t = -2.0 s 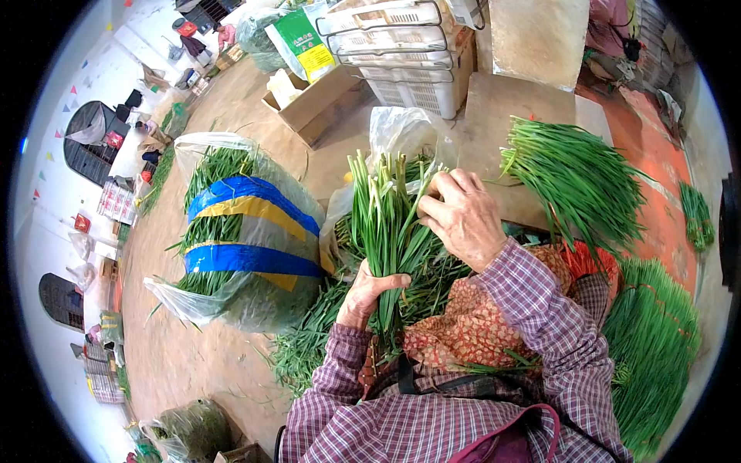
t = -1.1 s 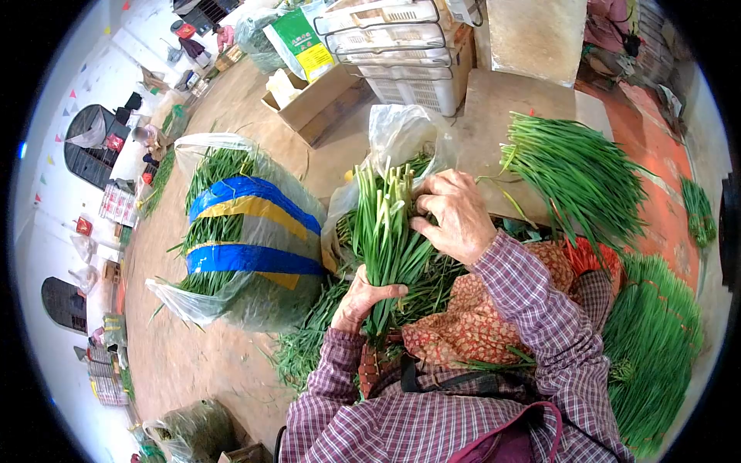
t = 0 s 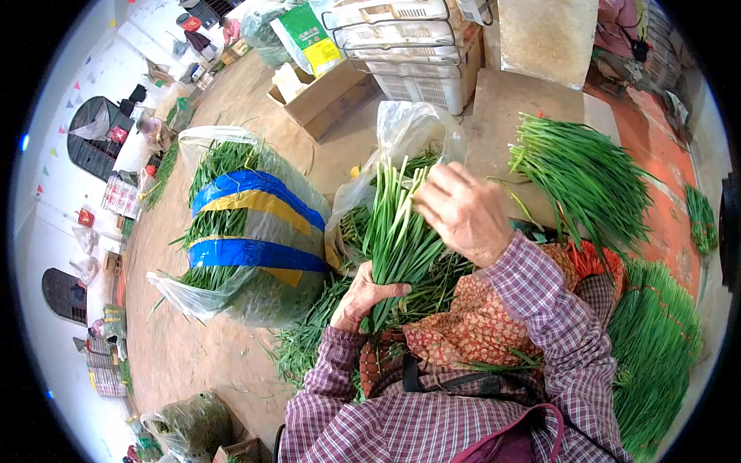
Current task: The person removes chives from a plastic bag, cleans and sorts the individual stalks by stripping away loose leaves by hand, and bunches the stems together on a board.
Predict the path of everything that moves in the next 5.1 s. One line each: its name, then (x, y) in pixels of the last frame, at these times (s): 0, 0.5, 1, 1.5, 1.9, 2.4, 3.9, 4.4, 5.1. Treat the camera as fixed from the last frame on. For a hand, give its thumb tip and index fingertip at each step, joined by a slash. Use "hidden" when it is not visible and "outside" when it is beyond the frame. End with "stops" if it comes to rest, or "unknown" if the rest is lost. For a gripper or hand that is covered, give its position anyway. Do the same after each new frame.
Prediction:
bunch of green chives: (394, 237) (361, 243) (448, 237) (484, 292) (468, 294) (464, 303) (455, 301) (502, 276) (484, 255)
left hand: (410, 289)/(409, 269) (381, 285)/(379, 263) (476, 297)/(473, 276) (427, 291)/(418, 229) (453, 233)/(444, 206) (425, 227)/(428, 213) (427, 237)/(425, 226) (371, 223)/(395, 204) (326, 200)/(358, 183)
right hand: (424, 203)/(431, 195) (525, 184)/(534, 172) (473, 170)/(445, 161) (469, 234)/(449, 213) (456, 208)/(452, 198) (472, 197)/(461, 191) (422, 222)/(421, 218) (478, 198)/(481, 200) (485, 174)/(482, 175)

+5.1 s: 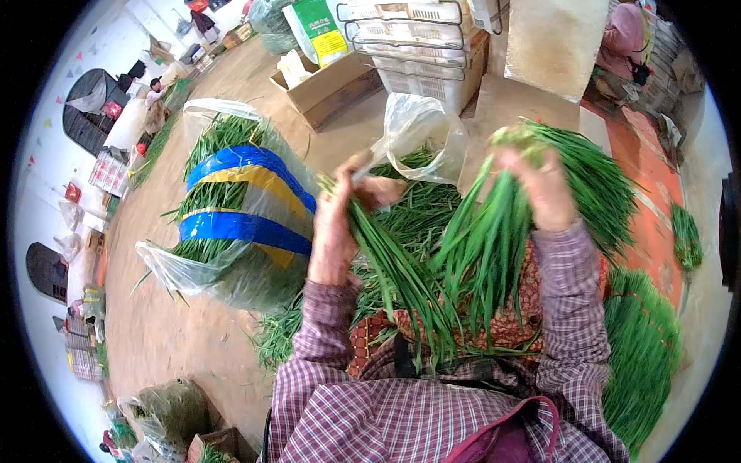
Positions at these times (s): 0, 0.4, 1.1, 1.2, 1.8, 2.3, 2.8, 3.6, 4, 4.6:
bunch of green chives: (492, 229) (483, 211) (424, 250) (421, 252) (367, 235) (388, 249) (337, 224) (409, 245) (458, 242) (428, 225)
left hand: (346, 169)/(374, 158) (304, 133)/(329, 120) (297, 140)/(327, 116) (296, 142)/(322, 117) (282, 142)/(303, 121) (280, 146)/(299, 117) (247, 150)/(268, 126) (355, 140)/(378, 141) (337, 156)/(349, 155) (386, 150)/(413, 141)
right hand: (499, 154)/(495, 157) (472, 155)/(469, 153) (388, 215)/(401, 199) (386, 219)/(396, 203) (416, 226)/(422, 222) (374, 226)/(375, 210) (441, 205)/(448, 201) (372, 216)/(382, 217) (414, 195)/(415, 189) (395, 145)/(402, 144)

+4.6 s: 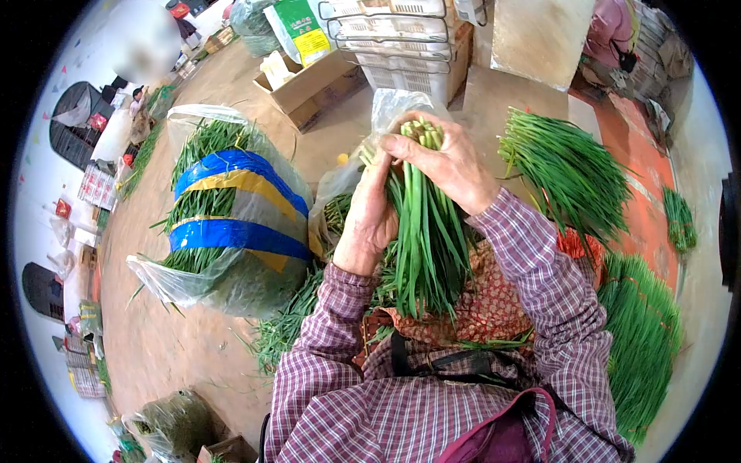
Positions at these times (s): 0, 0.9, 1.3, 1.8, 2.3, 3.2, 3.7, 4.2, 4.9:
bunch of green chives: (423, 222) (354, 202) (356, 208) (366, 215) (368, 215) (381, 218) (376, 210) (355, 208) (367, 211)
left hand: (376, 148)/(403, 137) (244, 155)/(246, 144) (232, 177)/(231, 163) (245, 178)/(243, 164) (255, 184)/(254, 170) (281, 191)/(280, 178) (313, 179)/(307, 165) (242, 182)/(240, 176) (255, 175)/(254, 169)
right hand: (386, 142)/(392, 140) (452, 259)/(448, 245) (506, 224)/(507, 218) (464, 248)/(465, 241) (441, 233)/(442, 221) (413, 228)/(419, 213) (465, 213)/(470, 207) (509, 225)/(515, 223) (445, 255)/(438, 239)

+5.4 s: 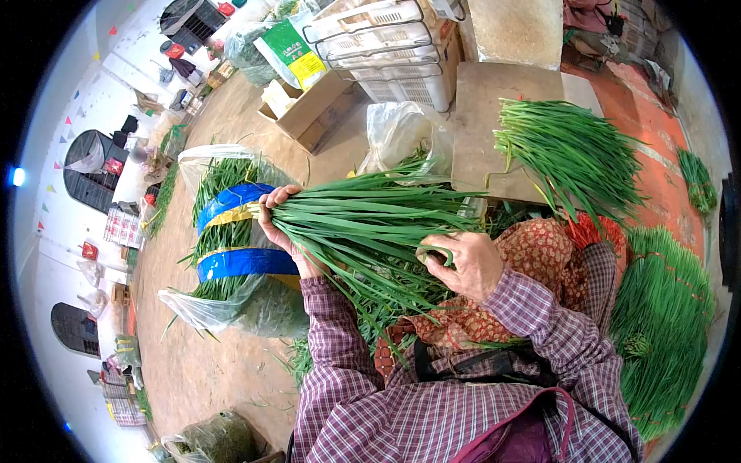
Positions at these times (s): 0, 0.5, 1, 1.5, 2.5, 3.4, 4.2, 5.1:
bunch of green chives: (365, 226) (334, 221) (511, 276) (501, 285) (498, 274) (491, 261) (484, 261) (483, 260)
left hand: (260, 208)/(261, 203) (333, 199)/(322, 188) (563, 348)/(561, 341) (565, 354)/(578, 342) (556, 349)/(568, 331) (558, 318)/(560, 310) (556, 320)/(568, 303) (552, 316)/(559, 296)
right hand: (424, 261)/(423, 247) (499, 242)/(507, 238) (575, 217)/(573, 211) (516, 280)/(515, 272) (512, 258)/(515, 252) (576, 169)/(573, 167) (511, 293)/(508, 283) (515, 279)/(513, 266)

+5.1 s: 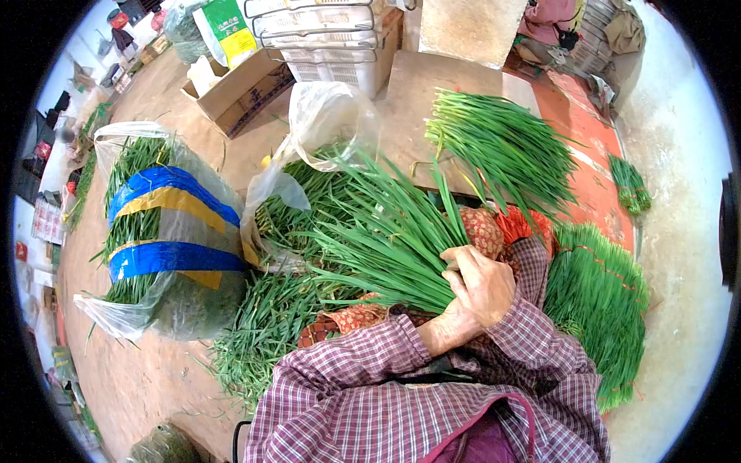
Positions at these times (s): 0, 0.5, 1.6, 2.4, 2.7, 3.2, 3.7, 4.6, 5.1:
left hand: (484, 308)/(490, 288) (495, 311)/(504, 288) (504, 316)/(514, 285) (498, 286)/(500, 268) (477, 281)/(491, 273) (486, 301)/(508, 288) (490, 314)/(505, 295) (490, 314)/(505, 298) (490, 317)/(500, 303)
right hand: (448, 273)/(446, 260) (446, 282)/(440, 270) (432, 276)/(440, 267) (437, 284)/(444, 274) (426, 343)/(418, 334) (434, 246)/(434, 228) (445, 239)/(445, 215) (454, 240)/(457, 232) (480, 168)/(485, 159)

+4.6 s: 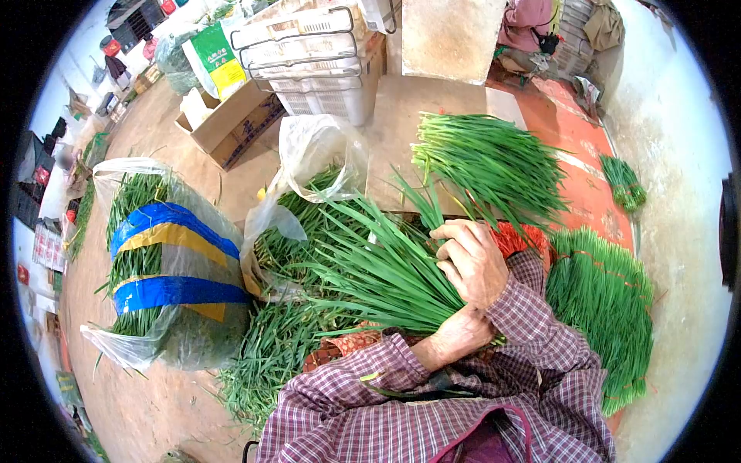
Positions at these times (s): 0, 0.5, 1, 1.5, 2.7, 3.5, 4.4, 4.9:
bunch of green chives: (405, 280) (411, 278) (406, 278) (402, 280) (405, 281) (300, 255) (308, 243) (449, 194)
left hand: (487, 330)/(501, 313) (487, 334)/(496, 319) (488, 336)/(499, 319) (483, 337)/(492, 321) (481, 326)/(487, 314) (189, 247)/(204, 242) (228, 212)/(233, 213) (394, 161)/(385, 114)
right hand: (444, 264)/(445, 256) (462, 194)/(466, 184) (444, 255)/(446, 230) (432, 245)/(433, 236) (453, 204)/(453, 172) (456, 228)/(455, 211) (361, 304)/(374, 201) (444, 210)/(465, 142)

